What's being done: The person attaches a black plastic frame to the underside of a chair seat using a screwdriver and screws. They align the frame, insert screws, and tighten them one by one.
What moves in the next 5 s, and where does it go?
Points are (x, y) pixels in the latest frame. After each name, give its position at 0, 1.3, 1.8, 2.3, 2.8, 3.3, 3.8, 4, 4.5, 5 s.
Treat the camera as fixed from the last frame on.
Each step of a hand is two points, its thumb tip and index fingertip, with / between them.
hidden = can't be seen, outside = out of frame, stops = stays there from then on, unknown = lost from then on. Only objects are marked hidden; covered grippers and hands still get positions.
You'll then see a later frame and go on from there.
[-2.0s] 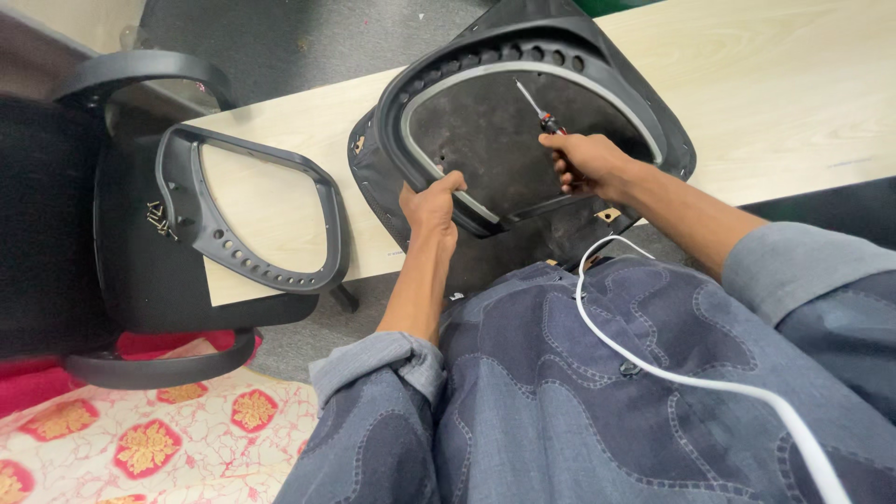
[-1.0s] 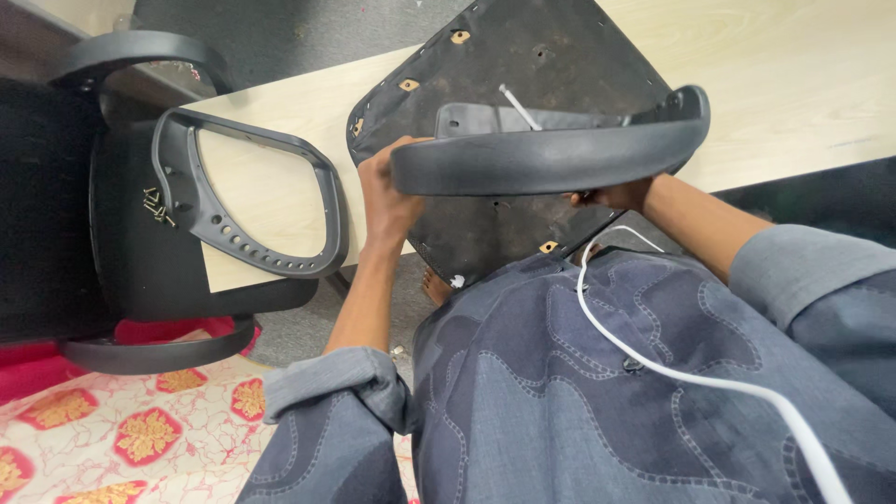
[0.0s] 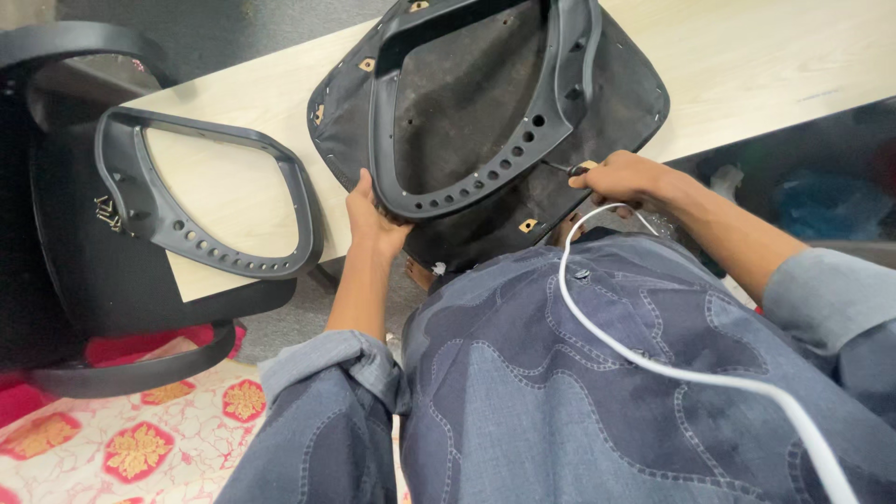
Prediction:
black plastic armrest frame: (540, 119) (538, 110) (540, 91) (551, 86) (548, 97) (548, 87) (544, 99) (546, 101) (543, 103) (541, 113)
red and black screwdriver: (575, 171) (502, 171) (487, 164) (482, 167) (469, 170) (490, 170) (477, 172) hidden hidden hidden
left hand: (362, 174)/(393, 167) (412, 224)/(405, 235) (411, 226)/(407, 238) (414, 228)/(408, 240) (480, 190)/(462, 163) (496, 181)/(480, 171) (491, 184)/(480, 164) (488, 183)/(480, 167) (486, 179)/(479, 163) (482, 186)/(480, 171)
right hand: (574, 181)/(595, 202) (509, 174)/(506, 161) (503, 167)/(497, 167) (504, 164)/(488, 168) (485, 186)/(478, 168) (479, 169)/(513, 173) (491, 173)/(500, 172) (486, 182)/(478, 172) (475, 169)/(501, 179) (492, 186)/(502, 182)

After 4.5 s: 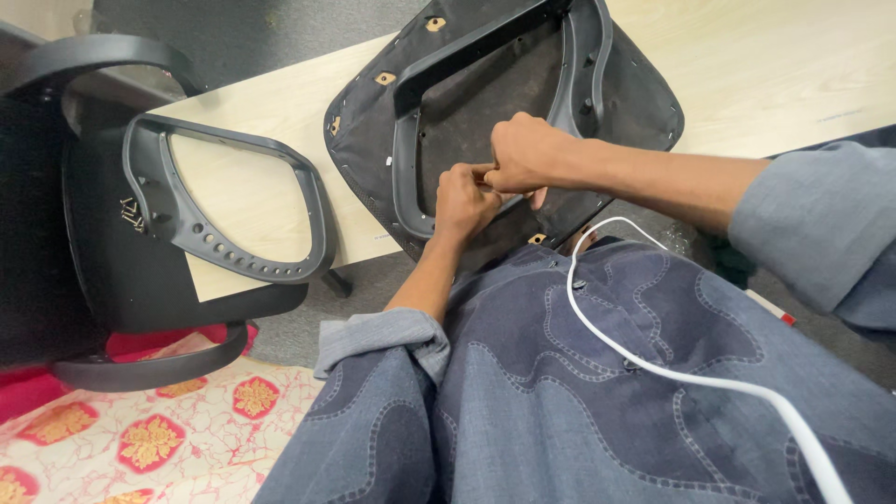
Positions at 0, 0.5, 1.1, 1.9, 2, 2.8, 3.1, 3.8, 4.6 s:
black plastic armrest frame: (568, 112) (566, 122) (560, 120) (553, 124) (554, 124) (561, 121) (564, 103) (564, 127) (567, 128)
red and black screwdriver: hidden hidden hidden hidden hidden (504, 179) (523, 149) (548, 182) (549, 170)
left hand: (509, 186)/(503, 170) (505, 193)/(503, 177) (495, 189)/(489, 173) (498, 189)/(490, 174) (496, 191)/(490, 175) (474, 198)/(468, 182) (435, 204)/(388, 196) (434, 205)/(431, 207) (455, 235)/(438, 213)
right hand: (499, 175)/(525, 186) (515, 193)/(525, 189) (496, 189)/(506, 178) (503, 197)/(501, 176) (501, 198)/(498, 181) (531, 192)/(502, 180) (530, 163)/(534, 146) (561, 195)/(561, 189) (564, 188)/(563, 187)

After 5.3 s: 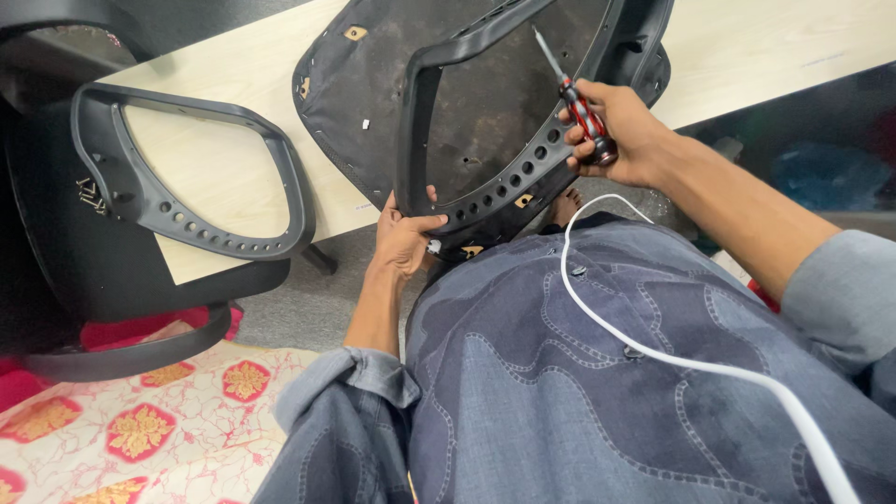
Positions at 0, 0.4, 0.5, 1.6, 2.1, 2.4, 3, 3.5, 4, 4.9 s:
black plastic armrest frame: (554, 132) (520, 163) (504, 163) (376, 288) (393, 192) (422, 158) (458, 103) (489, 69) (510, 65) (502, 69)
red and black screwdriver: (574, 101) (521, 90) (483, 102) hidden hidden hidden (474, 80) (506, 89) (551, 140) hidden
left hand: (443, 222)/(425, 186) (439, 259)/(418, 225) (441, 274)/(416, 240) (522, 281)/(531, 257) (496, 279)/(499, 255) (496, 262)/(493, 226) (431, 175)/(410, 168) (385, 168)/(381, 164) (419, 205)/(406, 193) (430, 220)/(433, 235)
right hand: (580, 78)/(565, 119) (493, 39)/(510, 82) (449, 63)/(463, 79) (432, 280)/(408, 290) (435, 187)/(405, 183) (445, 129)/(430, 125) (440, 67)/(449, 76) (507, 80)/(505, 113) (555, 150)/(555, 132) (526, 154)/(512, 147)

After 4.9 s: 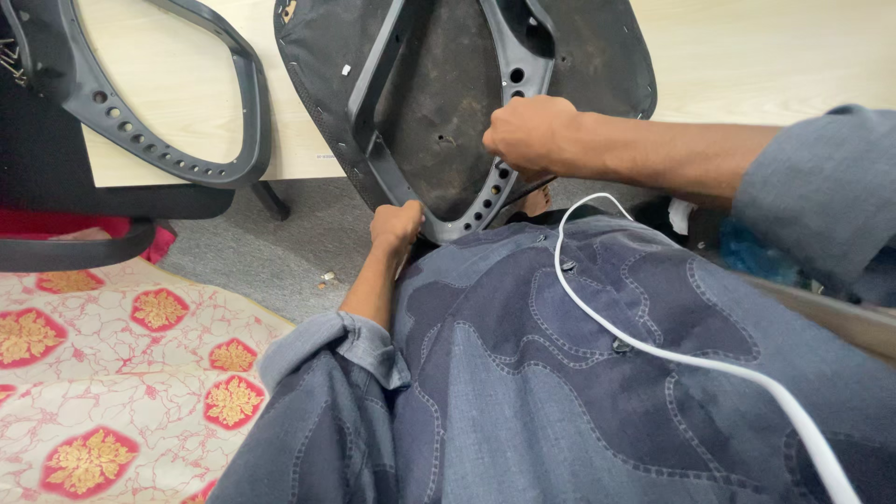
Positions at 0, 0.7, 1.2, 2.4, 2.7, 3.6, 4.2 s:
left hand: (417, 210)/(417, 226) (497, 178)/(493, 166) (504, 173)/(498, 160) (510, 173)/(502, 158) stops
right hand: (533, 165)/(520, 155) (498, 177)/(501, 166) (504, 176)/(496, 163) (511, 168)/(492, 158) (507, 179)/(508, 158) (510, 177)/(497, 165) (514, 168)/(493, 161)

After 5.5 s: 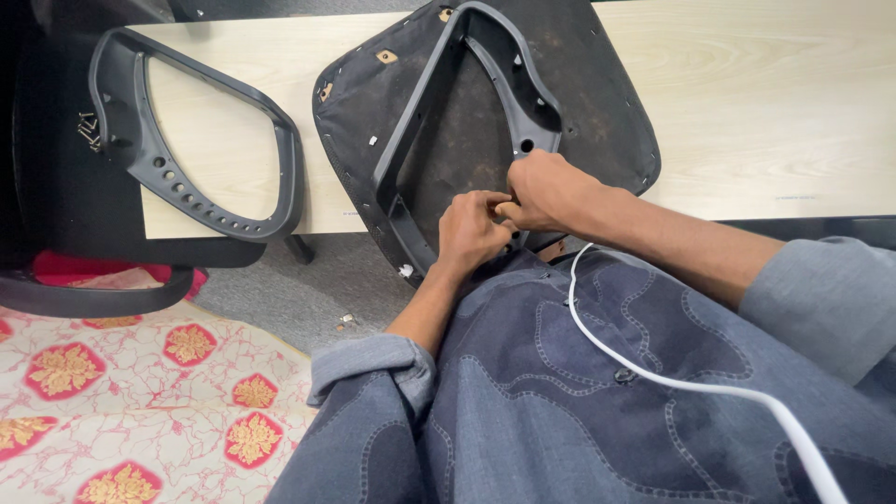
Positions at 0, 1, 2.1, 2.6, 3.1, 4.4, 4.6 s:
right hand: (507, 211)/(530, 202) (515, 220)/(503, 208) (518, 217)/(502, 207) (511, 207)/(535, 191) (519, 220)/(508, 204) (519, 214)/(503, 202) (512, 216)/(513, 195)

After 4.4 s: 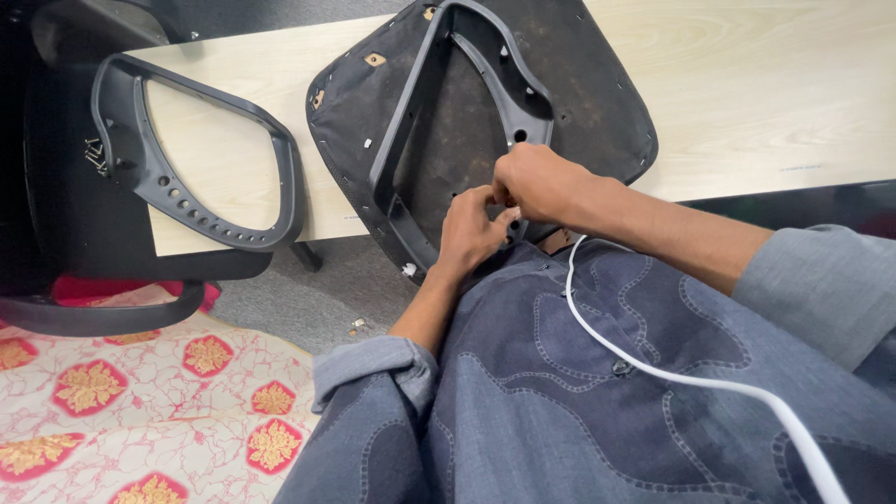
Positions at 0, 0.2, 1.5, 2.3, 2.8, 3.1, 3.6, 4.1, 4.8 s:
red and black screwdriver: hidden hidden (498, 188) (504, 195) (511, 196) (513, 192) (516, 187) (511, 198) (513, 200)
left hand: (517, 211)/(505, 197) (514, 208)/(506, 191) (513, 210)/(502, 194) (522, 211)/(508, 202) (519, 214)/(507, 198) (502, 239)/(485, 210) (501, 235)/(493, 215) (502, 226)/(499, 213) (502, 225)/(496, 212)
right hand: (516, 209)/(500, 198) (510, 211)/(510, 190) (504, 201)/(502, 188) (515, 204)/(500, 197) (520, 210)/(506, 193) (491, 179)/(512, 181) (527, 191)/(512, 176) (520, 196)/(513, 177) (528, 202)/(511, 186)

